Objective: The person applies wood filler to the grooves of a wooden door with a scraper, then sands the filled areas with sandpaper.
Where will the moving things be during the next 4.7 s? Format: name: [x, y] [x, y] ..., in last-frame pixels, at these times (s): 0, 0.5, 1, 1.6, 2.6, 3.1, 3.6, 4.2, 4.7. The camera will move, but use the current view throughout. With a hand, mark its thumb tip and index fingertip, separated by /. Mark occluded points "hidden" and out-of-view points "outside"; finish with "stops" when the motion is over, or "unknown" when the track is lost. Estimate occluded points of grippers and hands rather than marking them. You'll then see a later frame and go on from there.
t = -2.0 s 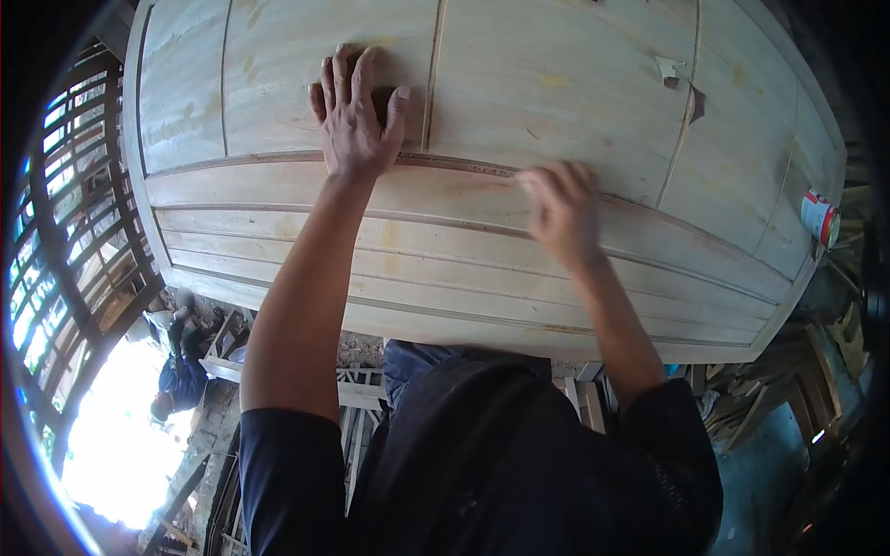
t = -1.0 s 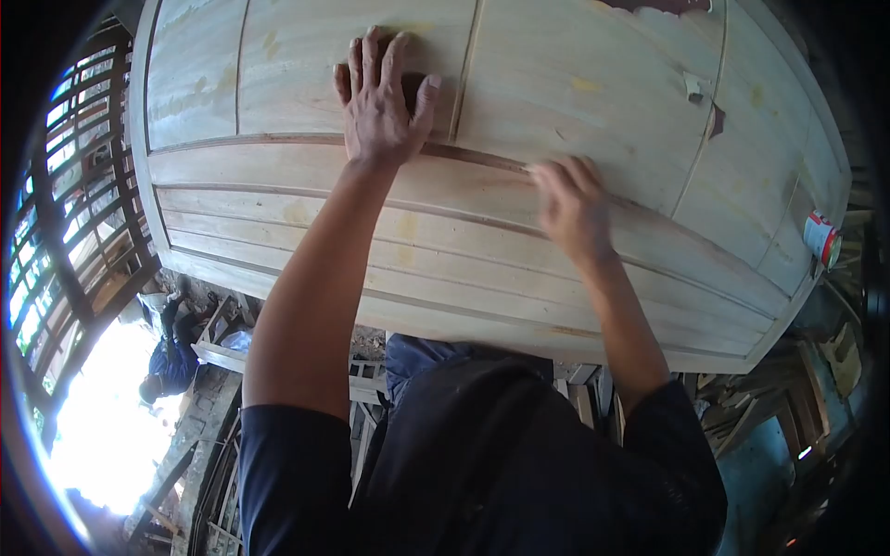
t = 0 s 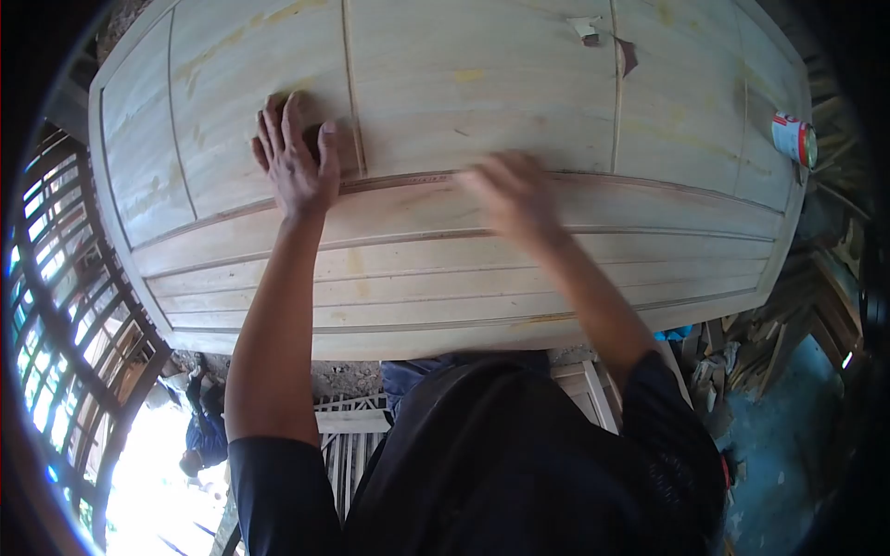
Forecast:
small folded piece of sandpaper: hidden hidden [644, 181] hidden [648, 184] [480, 178] [438, 252] [387, 196] [358, 182]
left hand: [332, 122]/[294, 93] [331, 121]/[297, 91] [331, 122]/[297, 93] [329, 122]/[297, 94] [330, 125]/[296, 95] [326, 128]/[290, 98] [421, 259]/[423, 245] [373, 201]/[377, 190] [355, 186]/[357, 177]
right hand: [487, 188]/[468, 177] [574, 188]/[560, 178] [634, 204]/[624, 179] [612, 198]/[603, 180] [658, 209]/[650, 182] [505, 204]/[479, 183] [439, 245]/[448, 223] [677, 108]/[686, 101] [672, 106]/[683, 98]

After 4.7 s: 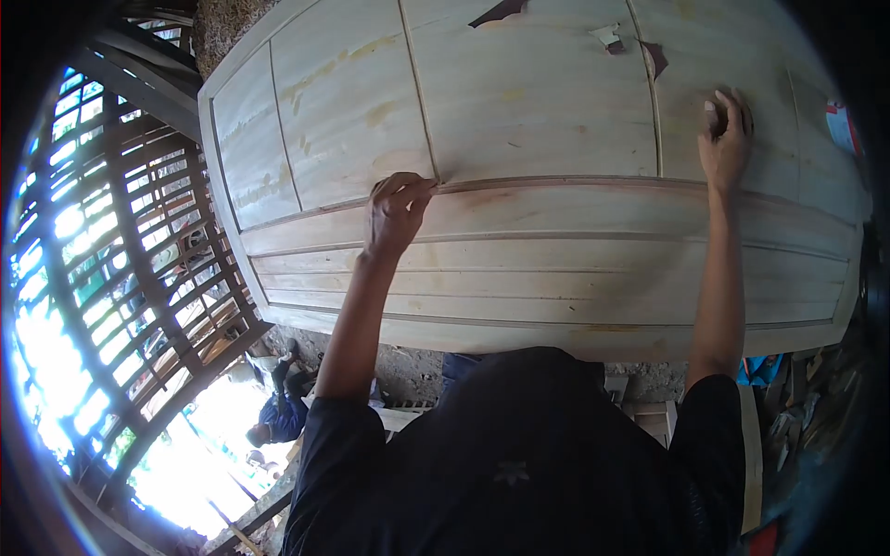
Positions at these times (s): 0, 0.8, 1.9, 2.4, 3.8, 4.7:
small folded piece of sandpaper: [432, 186] [473, 183] [462, 190] [537, 178] [553, 181] [433, 188]
left hand: [430, 190]/[431, 182] [466, 191]/[474, 187] [456, 194]/[467, 188] [522, 190]/[533, 183] [539, 186]/[553, 182] [430, 196]/[442, 188]
right hand: [711, 103]/[721, 92] [709, 101]/[718, 91] [710, 101]/[718, 89] [711, 102]/[719, 90] [702, 98]/[726, 85] [694, 96]/[725, 84]

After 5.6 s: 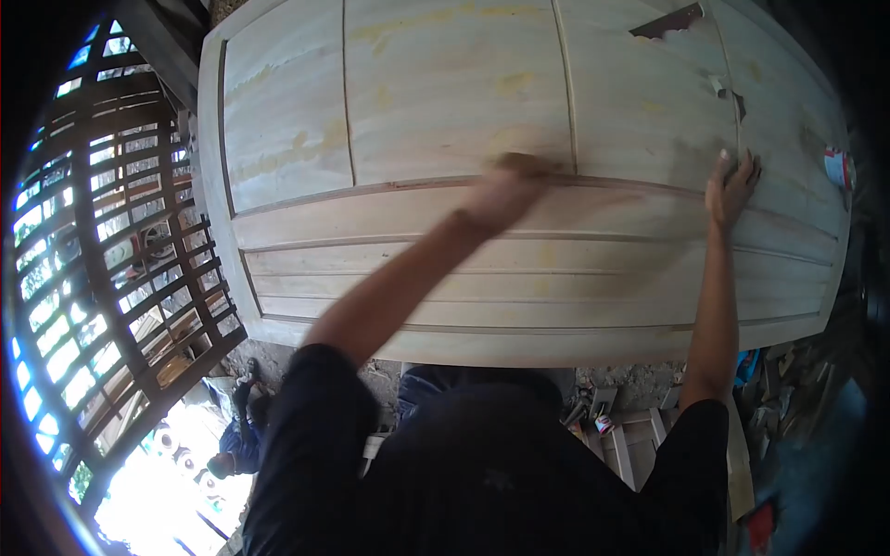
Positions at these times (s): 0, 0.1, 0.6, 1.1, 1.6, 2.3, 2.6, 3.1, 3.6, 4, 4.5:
small folded piece of sandpaper: hidden hidden hidden [531, 180] [488, 174] [615, 183] [608, 184] [596, 186] [509, 185] [508, 179] [567, 182]
left hand: [548, 191]/[553, 185] [444, 191]/[455, 185] [500, 185]/[511, 179] [510, 196]/[520, 191] [472, 179]/[482, 173] [599, 189]/[610, 186] [530, 187]/[540, 182] [573, 192]/[588, 185] [498, 192]/[510, 188] [502, 189]/[512, 182] [561, 187]/[577, 179]

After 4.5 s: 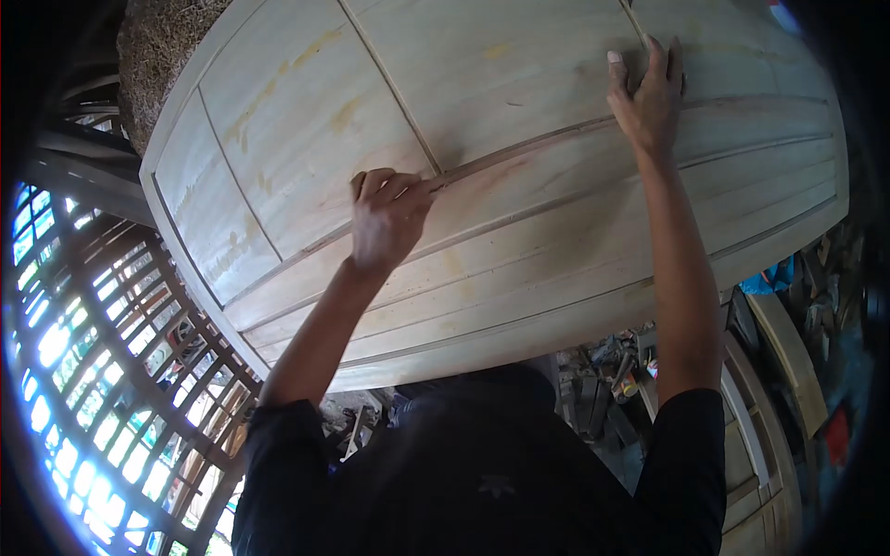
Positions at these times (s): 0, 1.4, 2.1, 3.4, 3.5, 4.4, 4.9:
small folded piece of sandpaper: [435, 185] [604, 121] [568, 134] [526, 152] [571, 135] hidden hidden
left hand: [433, 193]/[443, 178] [581, 137]/[588, 133] [551, 142]/[559, 136] [528, 155]/[534, 152] [563, 140]/[569, 138] [472, 181]/[481, 166] [427, 201]/[430, 187]
right hand: [610, 53]/[650, 33] [639, 55]/[665, 36] [642, 58]/[662, 39] [655, 59]/[667, 40] [651, 59]/[664, 39] [630, 55]/[656, 38] [625, 52]/[653, 35]

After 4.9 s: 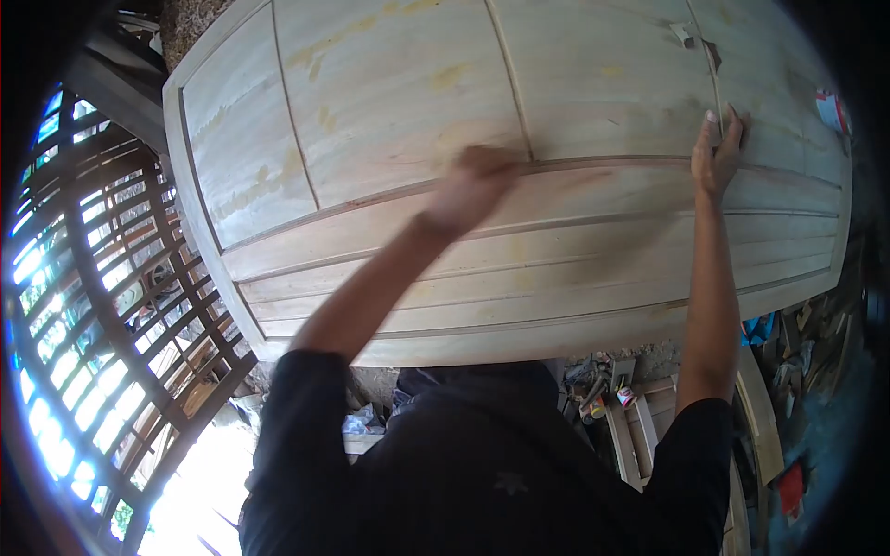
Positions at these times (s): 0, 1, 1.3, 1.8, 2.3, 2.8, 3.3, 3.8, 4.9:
small folded piece of sandpaper: hidden [379, 200] [398, 193] [357, 206] hidden hidden hidden hidden hidden
left hand: [508, 183]/[516, 170] [368, 214]/[377, 202] [392, 208]/[398, 198] [351, 216]/[357, 208] [364, 210]/[368, 201] [372, 207]/[380, 198] [365, 212]/[372, 204] [370, 206]/[374, 203] [378, 202]/[387, 193]

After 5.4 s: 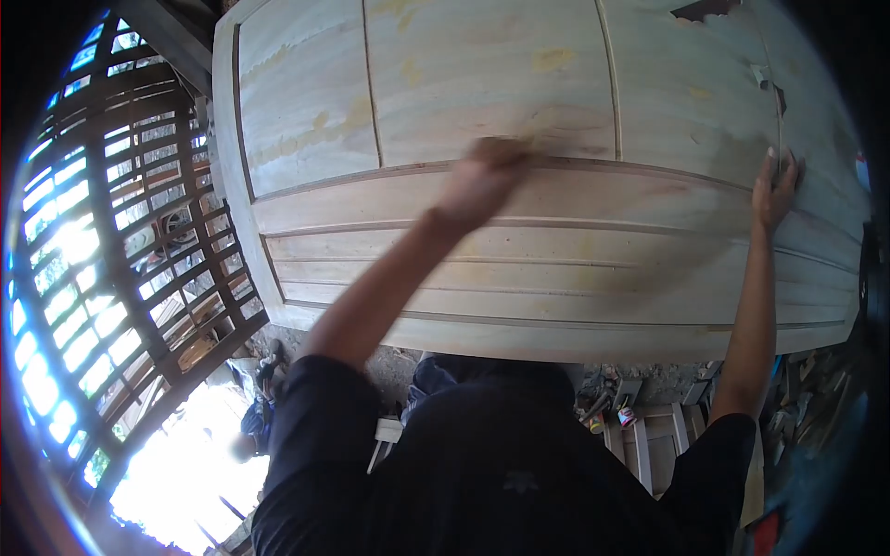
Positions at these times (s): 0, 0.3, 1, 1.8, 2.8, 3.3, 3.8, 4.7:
small folded piece of sandpaper: hidden [414, 172] [455, 165] hidden [383, 174] [355, 180] [329, 185] [413, 235]
left hand: [522, 173]/[532, 160] [404, 185]/[417, 176] [444, 173]/[453, 164] [552, 173]/[565, 165] [382, 182]/[392, 173] [315, 195]/[324, 185] [320, 194]/[326, 190] [413, 245]/[420, 237]
right hand: [768, 146]/[788, 147] [768, 147]/[787, 147] [768, 146]/[788, 147] [772, 149]/[790, 147] [768, 152]/[784, 148] [570, 351]/[599, 331] [506, 395]/[527, 384] [455, 252]/[470, 225]

